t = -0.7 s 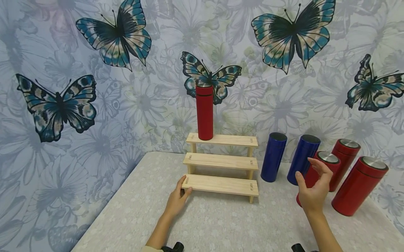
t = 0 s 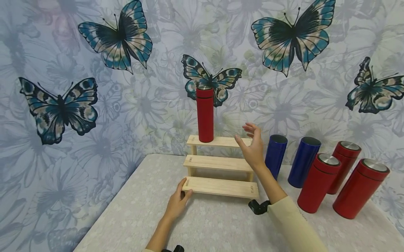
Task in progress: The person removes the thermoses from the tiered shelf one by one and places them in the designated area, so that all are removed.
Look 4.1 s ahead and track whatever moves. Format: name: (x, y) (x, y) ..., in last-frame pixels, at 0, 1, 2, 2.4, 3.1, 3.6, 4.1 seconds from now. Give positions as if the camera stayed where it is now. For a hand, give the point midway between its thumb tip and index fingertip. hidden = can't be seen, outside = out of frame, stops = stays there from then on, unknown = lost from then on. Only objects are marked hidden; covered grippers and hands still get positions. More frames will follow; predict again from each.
red thermos with silver lid: (205, 115) (205, 115) (206, 116) (212, 123) (265, 144) (282, 166) (283, 178)
right hand: (237, 130) (209, 110) (204, 110) (210, 118) (264, 141) (281, 162) (284, 173)

